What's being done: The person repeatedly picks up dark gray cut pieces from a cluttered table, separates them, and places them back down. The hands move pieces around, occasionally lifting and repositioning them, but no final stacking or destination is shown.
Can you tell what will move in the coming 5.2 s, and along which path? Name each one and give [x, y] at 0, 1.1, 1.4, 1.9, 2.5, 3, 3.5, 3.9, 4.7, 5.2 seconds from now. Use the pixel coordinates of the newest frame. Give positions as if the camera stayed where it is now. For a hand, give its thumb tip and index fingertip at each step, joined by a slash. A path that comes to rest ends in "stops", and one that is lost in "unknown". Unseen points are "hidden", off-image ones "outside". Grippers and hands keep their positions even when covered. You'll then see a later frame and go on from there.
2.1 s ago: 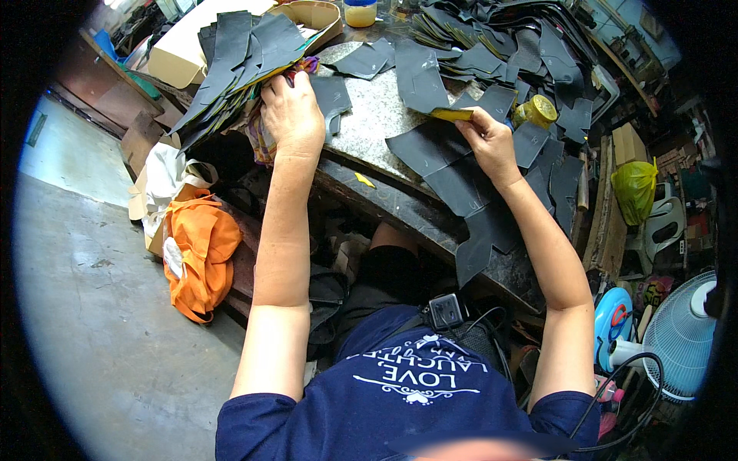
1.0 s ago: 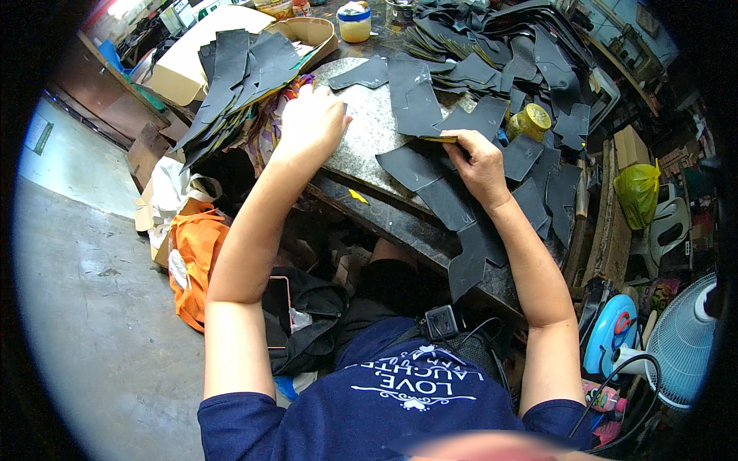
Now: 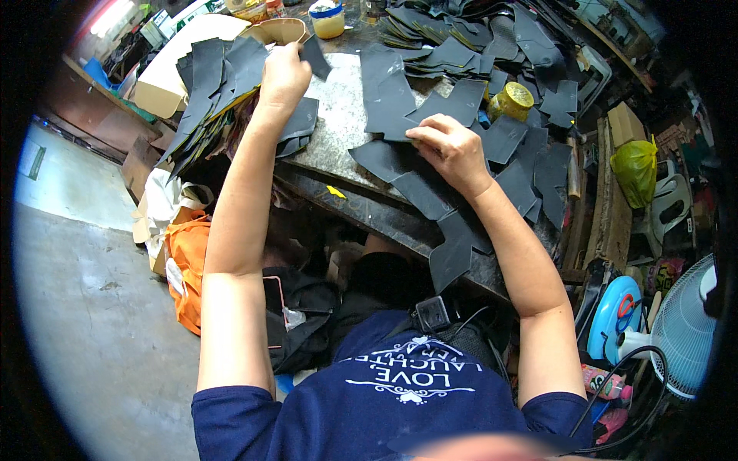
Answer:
dark gray cut piece with yellow backing: [387, 92] [343, 96] [327, 77] stops
small dark gray cut piece: [312, 54] [292, 88] stops
small dark gray cut piece: hidden hidden hidden [377, 71] [384, 73] [329, 61] [382, 111] [386, 117] [376, 117] [377, 124]
bunch of dark gray cut pieces: [447, 60] [447, 60] [450, 57] [413, 86] [428, 101] stops
left hand: [301, 61]/[300, 49] [344, 83]/[356, 41] [412, 75]/[433, 60] [394, 117]/[407, 100] [360, 70]/[363, 59] [333, 45]/[331, 47] [366, 134]/[367, 121] [361, 143]/[365, 128] [364, 148]/[361, 129] [368, 152]/[367, 133]
right hand: [415, 143]/[413, 134] [421, 152]/[414, 142] [426, 150]/[418, 140] [430, 148]/[419, 135] [434, 145]/[422, 133] [527, 93]/[517, 79] [524, 101]/[516, 96] [539, 147]/[533, 140] [540, 189]/[545, 183] [535, 189]/[540, 185]

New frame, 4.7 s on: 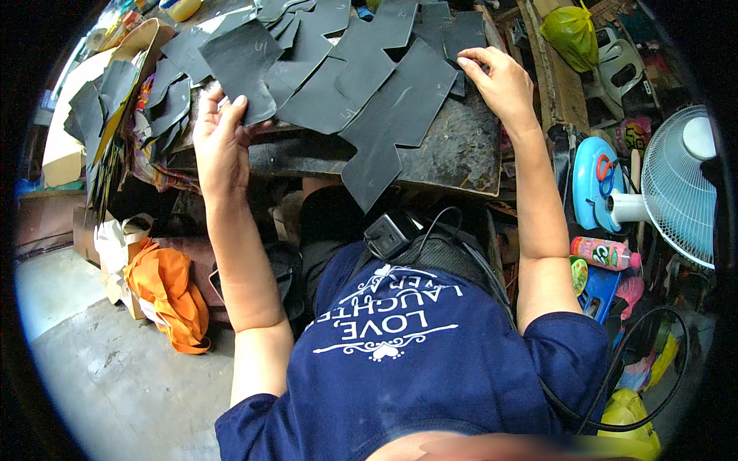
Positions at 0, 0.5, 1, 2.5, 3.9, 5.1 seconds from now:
long notched dark gray panel: [346, 76] [346, 76] [346, 76] [412, 129] [420, 140] [387, 146]
small dark gray cut piece: [242, 62] [246, 68] [251, 74] [288, 32] [292, 36] [328, 19]
left hand: [239, 98]/[232, 81] [243, 100]/[239, 82] [250, 106]/[246, 89] [309, 71]/[308, 43] [313, 76]/[310, 47] [350, 72]/[314, 37]
right hand: [458, 61]/[463, 56] [453, 65]/[458, 59] [446, 47]/[449, 44] [372, 68]/[370, 46] [375, 82]/[372, 57] [376, 53]/[387, 62]

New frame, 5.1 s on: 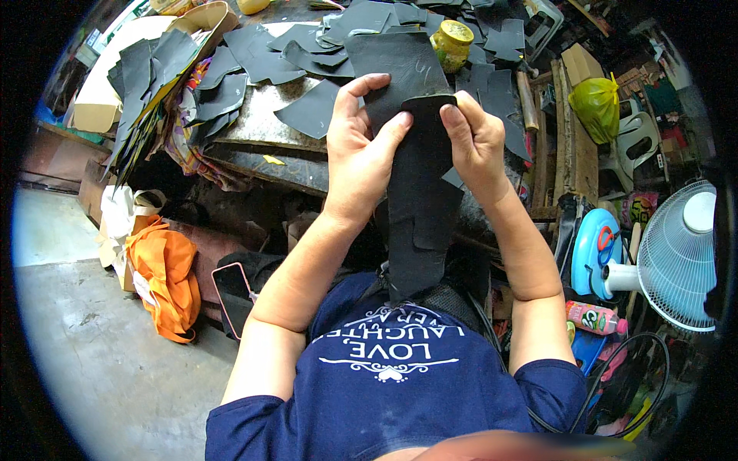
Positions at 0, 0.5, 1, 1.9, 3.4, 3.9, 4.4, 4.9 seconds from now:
long notched dark gray panel: [420, 190] [416, 184] [414, 185] [444, 186] [376, 156] [381, 101] [351, 186] [348, 194]
small dark gray cut piece: [398, 62] [389, 58] [382, 60] [461, 45] [417, 13] [476, 105] [390, 74] [388, 76]
hammer with wooden handle: [526, 98] [526, 98] [526, 98] [526, 98] [526, 98] [527, 83] [535, 70] [470, 77]
left hand: [408, 117]/[383, 76] [410, 115]/[396, 70] [408, 114]/[394, 70] [445, 133]/[424, 99] [378, 102]/[377, 94] [344, 123]/[359, 96] [365, 135]/[346, 105] [368, 146]/[344, 117]
right hand: [434, 106]/[439, 116] [435, 101]/[439, 121] [428, 100]/[430, 111] [468, 80]/[462, 66] [483, 77]/[465, 76] [526, 94]/[534, 87] [543, 114]/[547, 84] [475, 118]/[481, 78]

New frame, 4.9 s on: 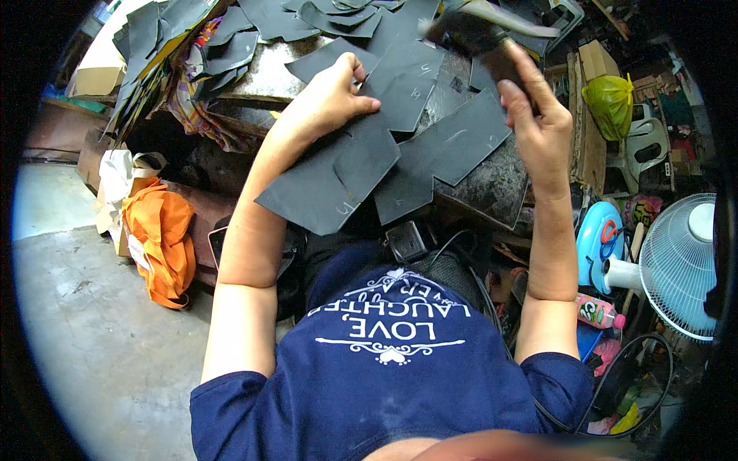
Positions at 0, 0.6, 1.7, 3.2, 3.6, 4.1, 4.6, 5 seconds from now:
long notched dark gray panel: [355, 156] [370, 154] [396, 110] [405, 97] [386, 117] [354, 130] [335, 135] [290, 171]
small dark gray cut piece: [406, 40] [413, 38] [440, 43] [460, 33] [440, 63] [418, 63] [398, 70] [397, 79]
hammer with wooden handle: [494, 46] [435, 88] [477, 33] [467, 90] [454, 55] [495, 47] [495, 106] [484, 133]
left hand: [380, 108]/[357, 78] [371, 115]/[352, 83] [358, 115]/[358, 85] [367, 90]/[360, 67] [337, 115]/[332, 90] [296, 133]/[291, 106] [289, 142]/[300, 120] [231, 162]/[235, 145]
right hand: [495, 88]/[503, 50] [447, 117]/[448, 83] [478, 89]/[481, 51] [484, 127]/[487, 90] [467, 86]/[469, 53] [499, 93]/[508, 58] [506, 138]/[510, 108] [504, 163]/[506, 132]

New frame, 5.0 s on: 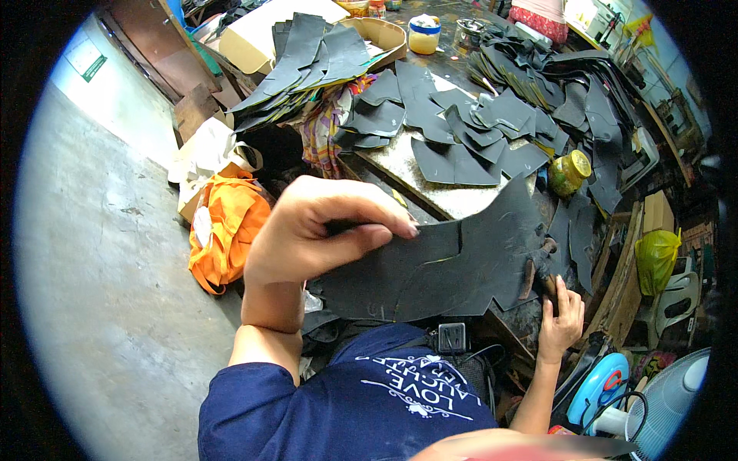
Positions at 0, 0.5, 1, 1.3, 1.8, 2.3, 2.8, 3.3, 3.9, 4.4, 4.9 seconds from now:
long notched dark gray panel: [432, 267] [360, 38] [302, 71] [346, 52] stops
small dark gray cut piece: [510, 225] [401, 16] [364, 33] stops
long notched dark gray panel: [506, 283] [506, 283] [506, 283] [506, 283] [533, 279] [535, 248] [520, 224] [518, 223] stops
hammer with wooden handle: [542, 272] [542, 269] [543, 276] [545, 272] [586, 290] [570, 299] [559, 290] [546, 294] stops
left hand: [389, 236]/[402, 228] [333, 34]/[336, 18] [375, 59]/[365, 48] [490, 265]/[502, 229] [482, 280]/[498, 239] [484, 233]/[499, 216] [485, 209]/[496, 196] [486, 210]/[492, 199] [486, 210]/[492, 199] [494, 197]/[501, 188] [443, 105]/[432, 88]
right hand: [549, 301]/[560, 277] [548, 302]/[560, 276] [547, 302]/[558, 276] [547, 300]/[558, 278] [567, 302]/[584, 290] [556, 319]/[570, 302] [554, 276]/[559, 264] [547, 231]/[549, 227] [572, 270]/[588, 249] [555, 246]/[565, 229] [535, 244]/[539, 230]

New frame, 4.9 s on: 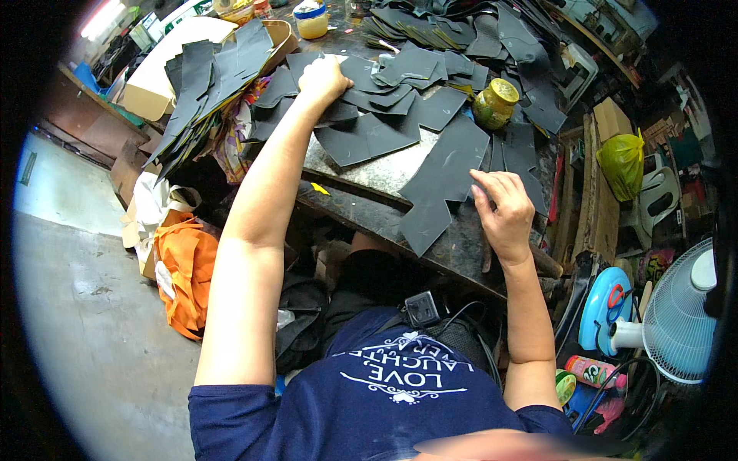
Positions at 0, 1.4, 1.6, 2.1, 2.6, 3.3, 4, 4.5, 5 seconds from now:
small dark gray cut piece: [357, 74] [363, 142] stops
small dark gray cut piece: [406, 67] [406, 67] [415, 64] [381, 59] [341, 72] [327, 50] [324, 67] stops
small dark gray cut piece: hidden hidden hidden [417, 70] [417, 70] [417, 70] [410, 68] [330, 65] [318, 69]
left hand: [347, 80]/[331, 67] [385, 82]/[376, 64] [401, 86]/[386, 64] [350, 50]/[350, 38] [309, 74]/[310, 61] [291, 66]/[288, 58] [386, 73]/[383, 55] [308, 49]/[307, 41] [394, 77]/[392, 55]

